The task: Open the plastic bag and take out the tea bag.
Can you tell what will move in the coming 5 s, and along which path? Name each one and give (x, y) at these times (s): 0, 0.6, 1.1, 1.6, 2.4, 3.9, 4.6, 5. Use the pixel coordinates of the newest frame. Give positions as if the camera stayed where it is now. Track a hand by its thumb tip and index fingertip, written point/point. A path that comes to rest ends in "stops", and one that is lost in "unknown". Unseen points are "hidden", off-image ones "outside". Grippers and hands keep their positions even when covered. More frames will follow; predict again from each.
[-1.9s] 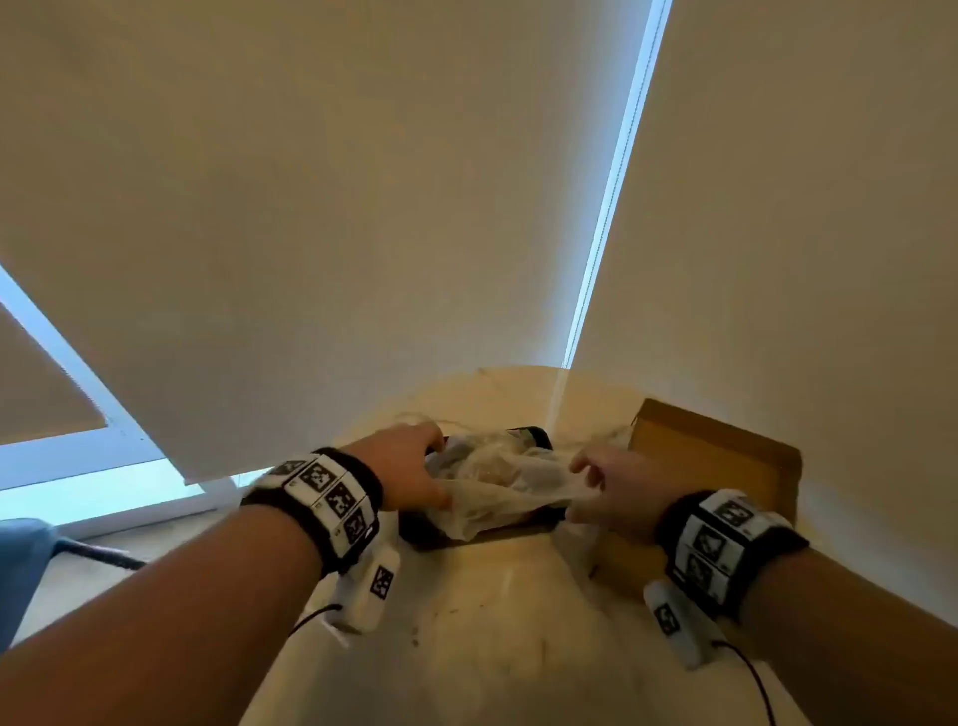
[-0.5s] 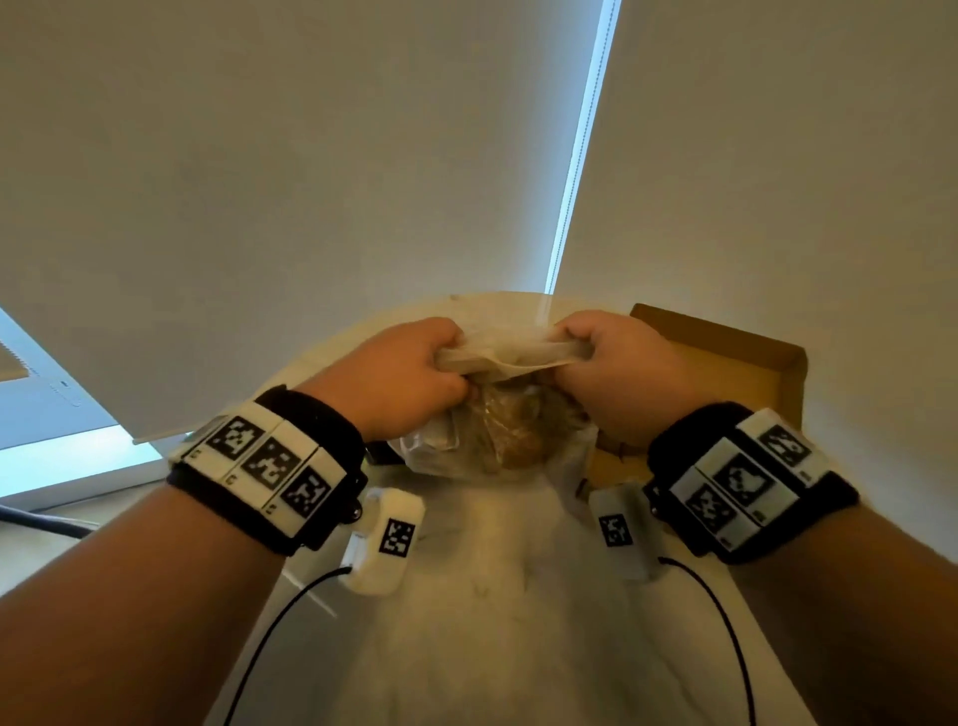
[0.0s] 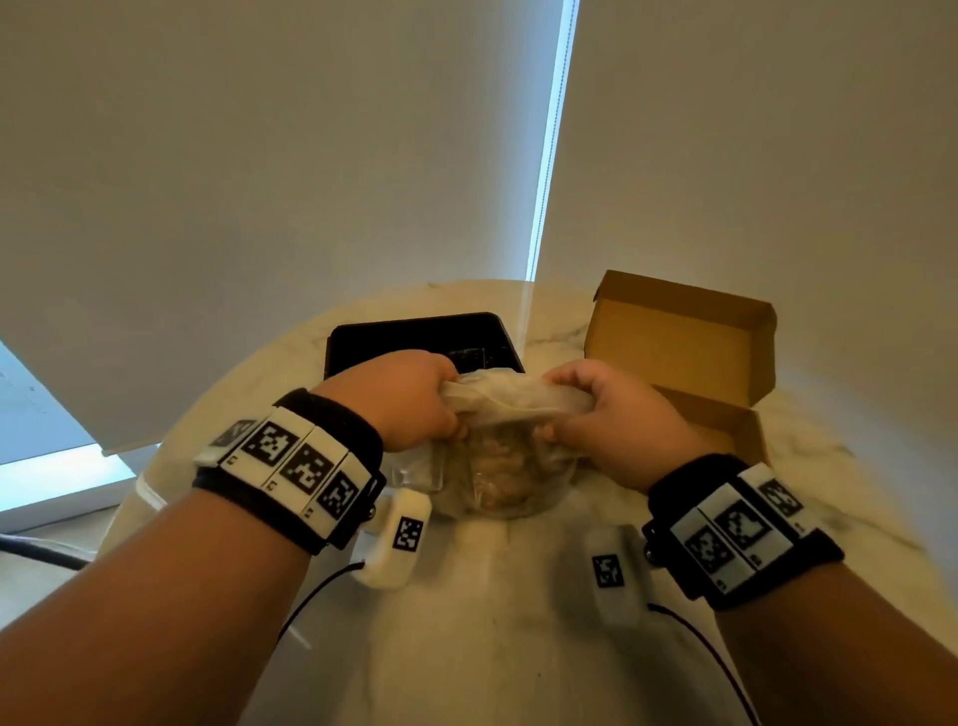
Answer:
translucent plastic zip bag: (506, 445) (521, 454) (522, 472) (531, 460) (525, 464) (507, 501) (519, 535) (528, 494)
left hand: (468, 424)/(462, 401) (487, 419)/(448, 367) (599, 407)/(595, 384) (586, 380)/(582, 374) (507, 382)/(509, 382) (500, 416)/(503, 431) (523, 432)/(491, 451) (469, 477)/(461, 471)
right hand: (545, 428)/(537, 382) (628, 420)/(624, 397) (617, 420)/(619, 413) (640, 398)/(635, 398) (593, 416)/(605, 357) (577, 492)/(581, 502) (546, 646)/(568, 624) (599, 454)/(592, 480)

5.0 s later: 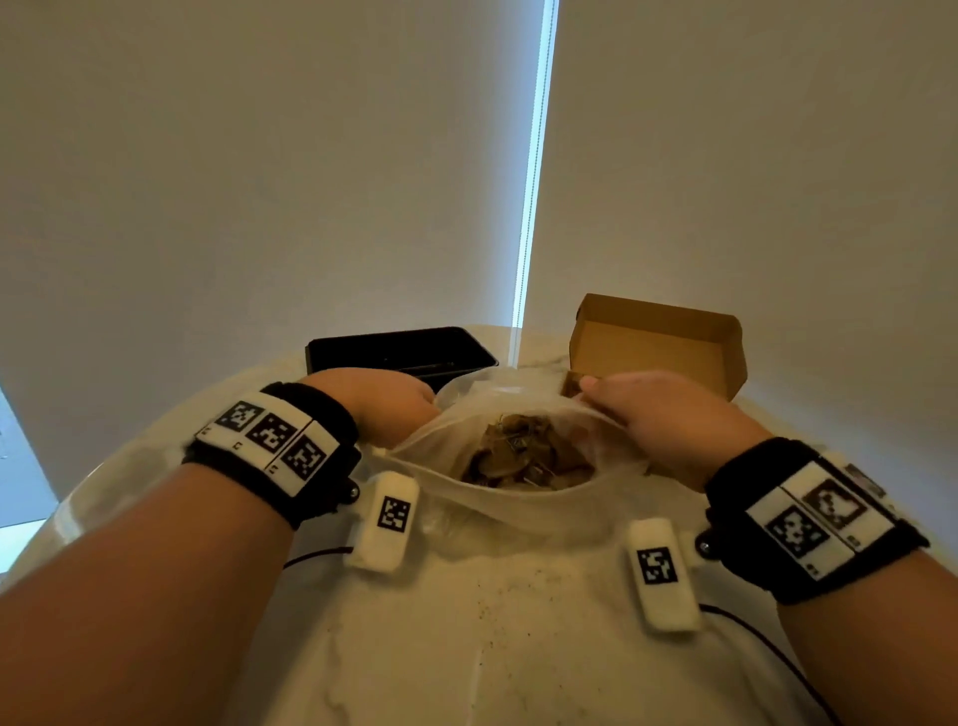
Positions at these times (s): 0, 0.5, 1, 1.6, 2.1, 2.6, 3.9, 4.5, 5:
translucent plastic zip bag: (512, 452) (511, 437) (514, 422) (501, 416) (508, 423) (516, 426) (531, 442) (494, 393) (489, 408)
left hand: (453, 438)/(445, 442) (478, 358)/(473, 360) (436, 365)/(430, 376) (398, 293)/(413, 333) (475, 364)/(420, 364) (443, 366)/(425, 349) (545, 382)/(531, 338) (593, 574)/(571, 520) (576, 563)/(554, 548)
right hand: (578, 395)/(574, 431) (576, 403)/(566, 419) (599, 378)/(579, 391) (603, 373)/(584, 375) (592, 381)/(585, 367) (580, 388)/(566, 384) (588, 426)/(575, 415) (600, 454)/(584, 456) (596, 462)/(583, 460)

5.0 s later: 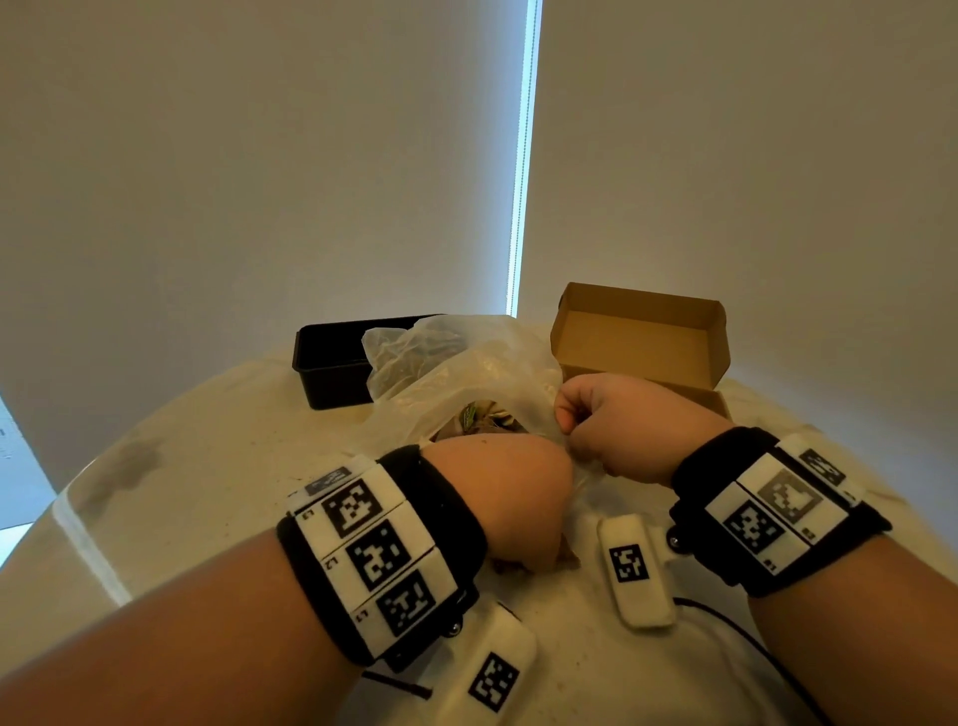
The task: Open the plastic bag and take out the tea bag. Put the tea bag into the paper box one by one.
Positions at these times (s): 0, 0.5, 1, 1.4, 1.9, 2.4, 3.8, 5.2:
translucent plastic zip bag: (472, 395) (500, 402) (485, 400) (479, 401) (473, 400) (474, 392) (412, 377) (412, 377)
bunch of brown tea bags: hidden hidden hidden hidden hidden (465, 469) (513, 227) (509, 304)
brown tea bag: hidden hidden hidden hidden hidden hidden (545, 424) (567, 452)
left hand: (556, 543)/(534, 529) (480, 434)/(504, 419) (492, 515)/(480, 477) (453, 518)/(470, 469) (455, 485)/(462, 446) (444, 453)/(486, 433) (506, 234)/(517, 189) (505, 295)/(518, 277)
right hand: (578, 445)/(564, 443) (569, 443)/(554, 444) (555, 447)/(541, 450) (548, 451)/(532, 454) (528, 454)/(511, 401) (535, 459)/(508, 413) (603, 398)/(595, 404) (559, 403)/(551, 414)

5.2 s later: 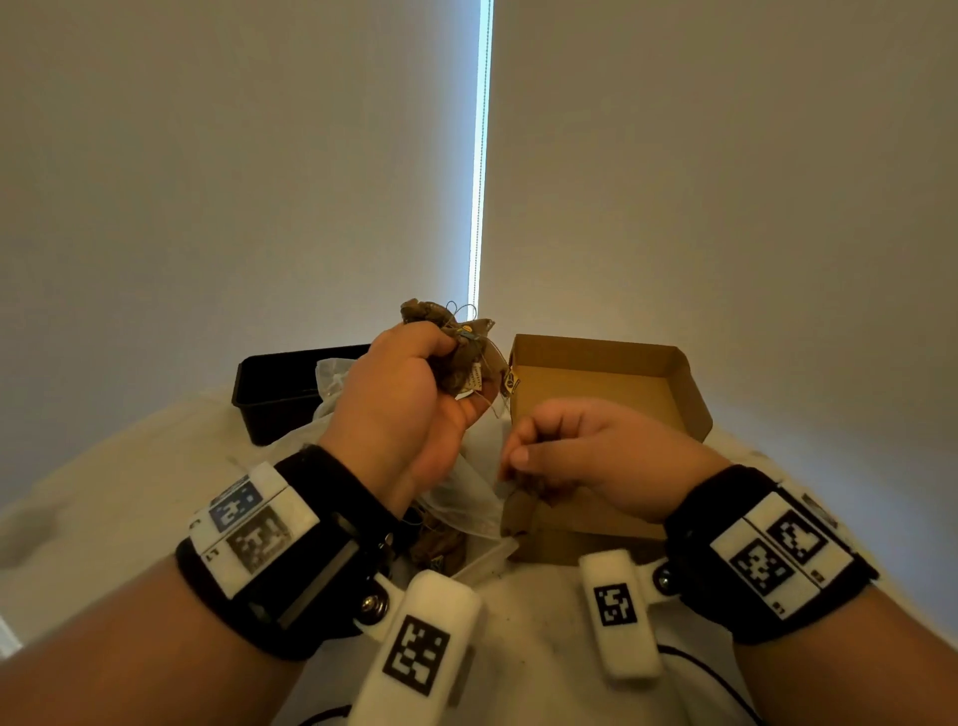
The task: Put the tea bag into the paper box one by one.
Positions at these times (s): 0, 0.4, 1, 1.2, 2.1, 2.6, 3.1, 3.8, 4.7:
bunch of brown tea bags: (457, 347) (451, 377) (498, 366) (530, 328) (558, 452) (561, 447) (559, 440) (529, 452) (533, 450)
brown tea bag: (519, 506) (567, 441) (598, 413) (608, 416) (642, 393) (647, 382) (608, 392) (605, 458) (587, 478)
left hand: (452, 339)/(467, 318) (447, 371)/(455, 352) (475, 363)/(514, 343) (502, 330)/(539, 330) (621, 415)/(615, 422) (588, 384)/(613, 409) (590, 371)/(602, 395) (552, 420)/(547, 420) (555, 419)/(548, 419)
right hand: (511, 452)/(502, 465) (569, 369)/(549, 371) (596, 353)/(574, 346) (603, 358)/(581, 352) (636, 337)/(616, 333) (659, 363)/(623, 320) (613, 374)/(610, 340) (607, 440)/(604, 431) (589, 453)/(585, 468)

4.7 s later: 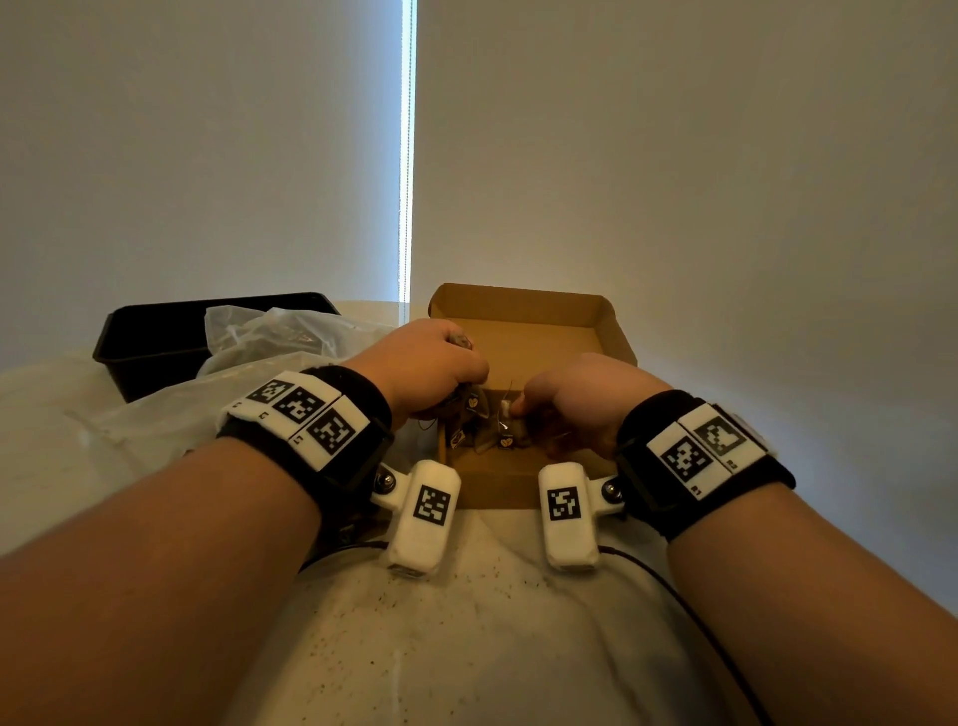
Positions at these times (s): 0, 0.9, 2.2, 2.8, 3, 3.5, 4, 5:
bunch of brown tea bags: (461, 401) (464, 323) (451, 344) (477, 353) (495, 385) (501, 393) (500, 402) (481, 384)
brown tea bag: hidden (497, 319) (565, 281) (600, 248) (598, 251) (601, 254) (593, 258) (523, 346)
left hand: (483, 367)/(477, 368) (473, 281)/(477, 293) (446, 278)/(448, 289) (500, 295)/(502, 301) (537, 325)/(548, 322) (551, 350)/(551, 350) (552, 366)/(559, 366) (522, 302)/(518, 331)
right hand: (519, 402)/(516, 418) (482, 331)/(504, 314) (567, 300)/(535, 281) (593, 267)/(564, 210) (590, 265)/(561, 211) (589, 269)/(562, 212) (581, 272)/(551, 216) (517, 340)/(521, 333)

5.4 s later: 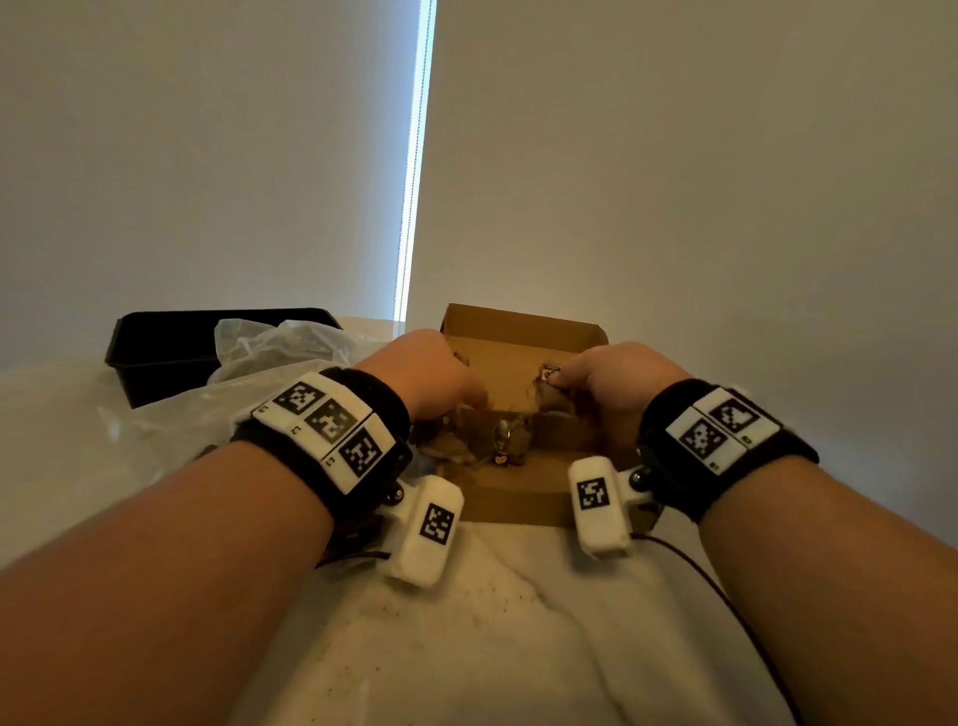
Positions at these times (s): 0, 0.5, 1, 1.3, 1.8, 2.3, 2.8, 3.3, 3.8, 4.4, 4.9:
bunch of brown tea bags: (446, 422) (451, 427) (450, 429) (453, 417) (451, 380) (465, 379) (477, 411) (480, 420) (480, 426) (476, 415) (474, 414)
brown tea bag: (552, 392) (543, 439) stops
brown tea bag: hidden hidden hidden hidden (468, 396) (545, 349) (535, 326) (522, 335) (531, 333) (547, 327) (545, 346)
left hand: (494, 389)/(466, 387) (461, 416)/(450, 412) (461, 418)/(448, 417) (458, 407)/(444, 409) (464, 370)/(459, 364) (499, 350)/(493, 347) (516, 354)/(521, 364) (509, 361)/(503, 381) (512, 376)/(513, 393) (509, 341)/(521, 362) (497, 337)/(516, 360)
right hand: (549, 377)/(550, 393) (559, 429)/(567, 440) (547, 390)/(567, 376) (463, 414)/(490, 424) (469, 405)/(470, 426) (555, 330)/(537, 331) (542, 301)/(527, 304) (518, 305)/(496, 301) (522, 304)/(494, 294) (546, 295)/(516, 280) (549, 332)/(531, 292)

